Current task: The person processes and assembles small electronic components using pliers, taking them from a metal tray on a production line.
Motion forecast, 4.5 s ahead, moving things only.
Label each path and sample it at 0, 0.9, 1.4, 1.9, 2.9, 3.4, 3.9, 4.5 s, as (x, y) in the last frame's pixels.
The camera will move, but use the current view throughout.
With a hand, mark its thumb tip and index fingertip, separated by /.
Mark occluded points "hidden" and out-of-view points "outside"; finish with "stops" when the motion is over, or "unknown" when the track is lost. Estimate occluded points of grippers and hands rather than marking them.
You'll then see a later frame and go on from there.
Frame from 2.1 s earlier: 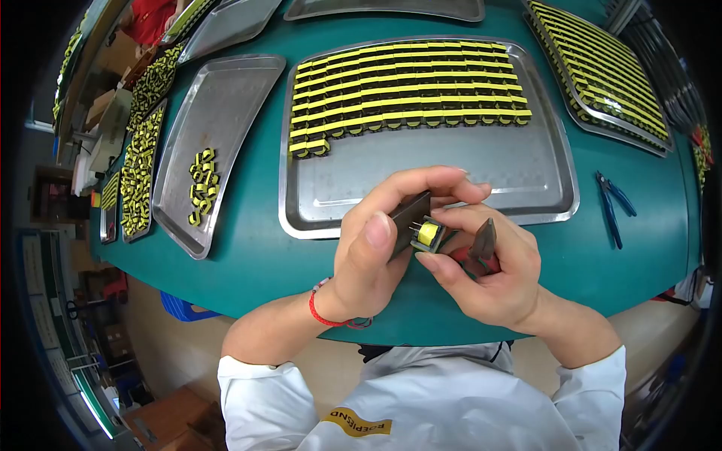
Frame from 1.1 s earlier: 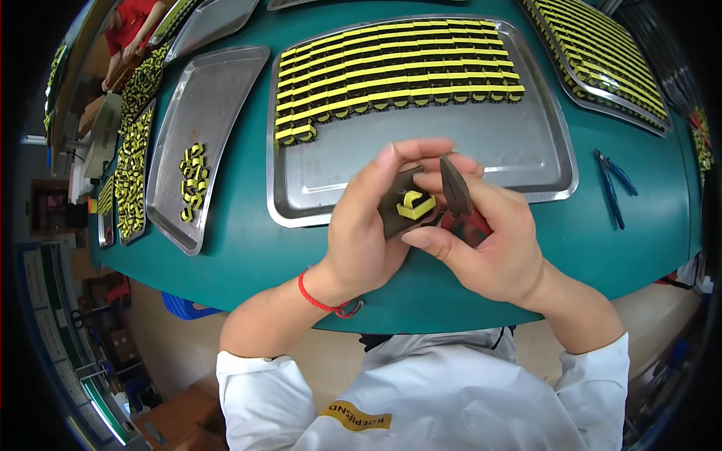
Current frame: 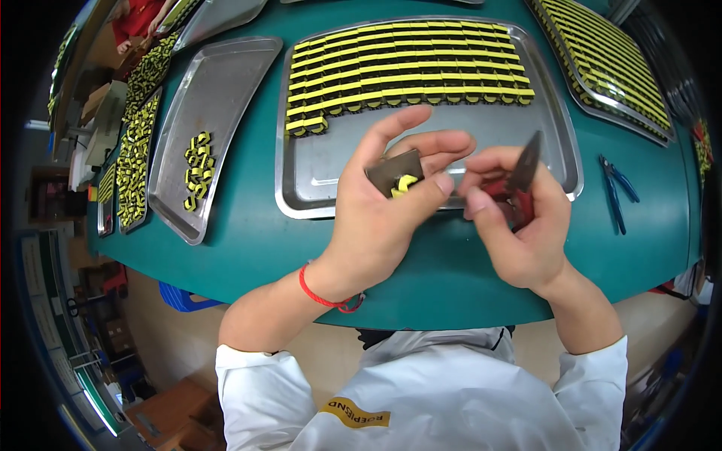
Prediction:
red-handled needle-nose pliers: (518, 189) (498, 217) (494, 211) (486, 213) (421, 156) (349, 104) (352, 101) (469, 228)
dark square metal plate: (394, 173) hidden hidden hidden hidden hidden hidden (376, 168)
small yellow and black transformer: (405, 186) (416, 225) (426, 219) (434, 214) (383, 181) (341, 123) (337, 123) (333, 123)
small yellow and black transformer: hidden hidden hidden hidden hidden hidden (242, 74) (414, 149)
left hand: (445, 181)/(423, 111) (436, 201)/(446, 128) (446, 222)/(480, 135) (454, 230)/(466, 140) (217, 125)/(217, 124) (227, 112)/(223, 109) (251, 71)/(236, 70) (432, 167)/(414, 128)
right hand: (476, 195)/(473, 161) (449, 243)/(442, 197) (439, 231)/(440, 191) (429, 233)/(434, 200) (399, 189)/(402, 168) (354, 124)/(365, 111) (352, 122)/(362, 105) (472, 274)/(439, 258)

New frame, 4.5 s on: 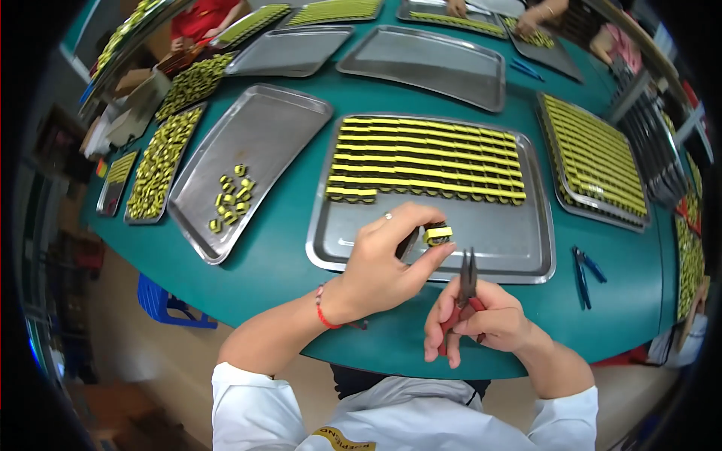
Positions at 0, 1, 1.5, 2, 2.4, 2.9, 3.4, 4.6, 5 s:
red-handled needle-nose pliers: (466, 295) (452, 301) (455, 299) (450, 300) (452, 301) (487, 278) (498, 290) (456, 298) (454, 296)
dark square metal plate: (407, 242) (414, 270) (408, 266) (405, 266) (411, 273) (418, 265) (420, 253) (413, 270) (410, 268)
small yellow and black transformer: (438, 233) (444, 259) (443, 252) (441, 251) (444, 258) (447, 263) (458, 270) (448, 254) (446, 251)
left hand: (446, 249)/(442, 219) (441, 267)/(457, 241) (437, 261)/(453, 235) (440, 260)/(448, 232) (440, 265)/(455, 241) (450, 274)/(447, 257) (404, 200)/(453, 223) (443, 262)/(458, 234) (434, 260)/(454, 234)
right hand: (463, 330)/(442, 315) (458, 340)/(436, 328) (461, 335)/(436, 328) (460, 342)/(433, 334) (458, 335)/(437, 329) (445, 289)/(471, 266) (447, 291)/(470, 260) (464, 339)/(440, 324) (457, 341)/(437, 321)

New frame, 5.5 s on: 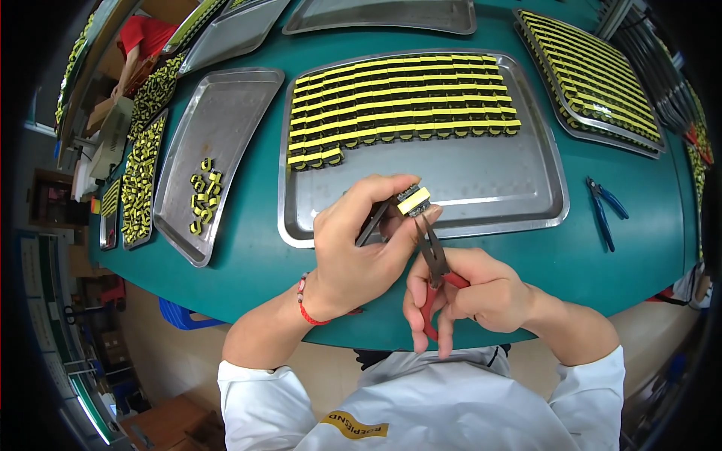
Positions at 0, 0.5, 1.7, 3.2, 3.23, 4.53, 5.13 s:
red-handled needle-nose pliers: (437, 265) (443, 260) (476, 243) (465, 255) (466, 254) (476, 237) (469, 237)
dark square metal plate: (372, 223) (374, 237) (385, 226) (414, 216) (415, 215) (390, 236) (386, 255)
small yellow and black transformer: (413, 201) (420, 211) (424, 214) (418, 240) (419, 240) (403, 244) (403, 249)
left hand: (412, 214)/(408, 182) (417, 221)/(419, 189) (435, 225)/(423, 201) (390, 208)/(451, 183) (394, 207)/(451, 182) (430, 231)/(425, 160) (420, 232)/(429, 172)
right hand: (457, 314)/(416, 302) (459, 307)/(426, 297) (426, 260)/(448, 222) (418, 260)/(426, 231) (417, 260)/(426, 230) (438, 265)/(437, 215) (431, 273)/(422, 216)

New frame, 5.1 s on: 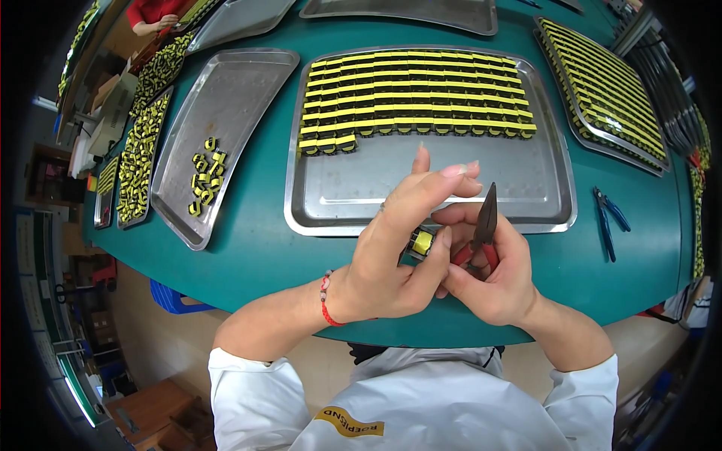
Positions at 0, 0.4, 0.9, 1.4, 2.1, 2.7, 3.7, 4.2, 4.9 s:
red-handled needle-nose pliers: (483, 236) (485, 232) (488, 233) (487, 233) (499, 302) (530, 219) (378, 128) (360, 124) (370, 125)
dark square metal plate: (404, 248) (436, 257) (438, 237) (426, 232) (408, 226) hidden hidden hidden hidden
small yellow and black transformer: (422, 242) hidden hidden hidden (470, 247) (471, 223) hidden hidden (360, 145)
small yellow and black transformer: (211, 144) (211, 144) (211, 144) (211, 144) (211, 144) (211, 144) (220, 114) (227, 96) hidden
left hand: (436, 227)/(459, 166) (451, 250)/(478, 166) (465, 251)/(466, 152) (449, 215)/(475, 178) (455, 225)/(464, 225) (289, 89)/(284, 112) (220, 98)/(220, 95) (238, 77)/(233, 89) (226, 75)/(233, 79)
right hand: (443, 269)/(438, 211) (436, 259)/(440, 220) (445, 244)/(438, 212) (432, 250)/(441, 213) (442, 263)/(475, 246) (475, 238)/(490, 199) (382, 143)/(394, 136) (360, 146)/(375, 126) (372, 148)/(382, 132)

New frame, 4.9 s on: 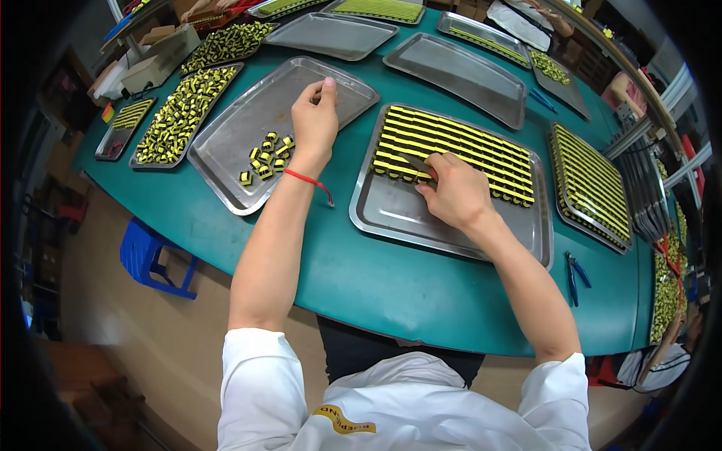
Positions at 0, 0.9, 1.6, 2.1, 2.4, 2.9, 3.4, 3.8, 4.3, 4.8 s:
red-handled needle-nose pliers: (425, 168) (488, 251) (479, 276) (478, 275) (479, 274) (476, 276) (504, 263) (503, 266) (503, 269) (498, 251)
dark square metal plate: hidden (432, 179) (450, 248) (448, 245) (448, 239) (446, 249) (456, 242) (463, 229) (482, 227) (460, 239)
small yellow and black transformer: hidden (458, 172) (476, 237) (476, 233) (476, 232) (474, 237) (478, 246) (468, 250) (468, 252) (467, 241)
left hand: (334, 81)/(330, 86) (464, 185)/(454, 164) (464, 243)/(492, 218) (465, 240)/(491, 215) (469, 239)/(491, 213) (469, 242)/(490, 218) (484, 253)/(484, 238) (450, 190)/(489, 206) (481, 213)/(501, 226) (471, 203)/(493, 225)
right hand: (422, 185)/(432, 176) (484, 288)/(471, 262) (482, 310)/(469, 298) (483, 310)/(468, 300) (485, 309)/(468, 300) (480, 309)/(468, 298) (468, 259)/(498, 239) (466, 265)/(479, 244) (467, 265)/(478, 243) (469, 253)/(474, 235)

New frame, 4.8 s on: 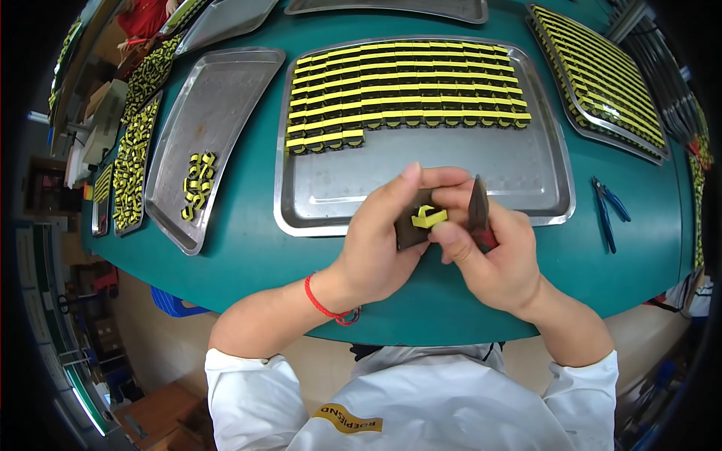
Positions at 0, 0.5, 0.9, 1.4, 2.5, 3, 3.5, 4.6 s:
red-handled needle-nose pliers: (481, 219) (477, 225) (478, 221) (491, 218) (481, 237) (494, 246) stops
dark square metal plate: (412, 221) (412, 214) (411, 213) (388, 198) (426, 231) (402, 253) hidden hidden
small yellow and black transformer: (429, 218) (426, 208) (421, 206) (402, 213) hidden (422, 247) hidden (441, 238)
left hand: (410, 166)/(467, 179) (402, 155)/(463, 173) (405, 157)/(456, 172) (432, 203)/(430, 149) (453, 248)/(455, 151) (445, 238)/(471, 173) (452, 252)/(478, 166) (451, 258)/(475, 168)
right hand: (436, 234)/(442, 201) (438, 224)/(441, 200) (438, 226)/(442, 195) (445, 238)/(447, 202) (436, 247)/(435, 216) (435, 271)/(438, 228) (437, 259)/(444, 214) (435, 258)/(447, 217)

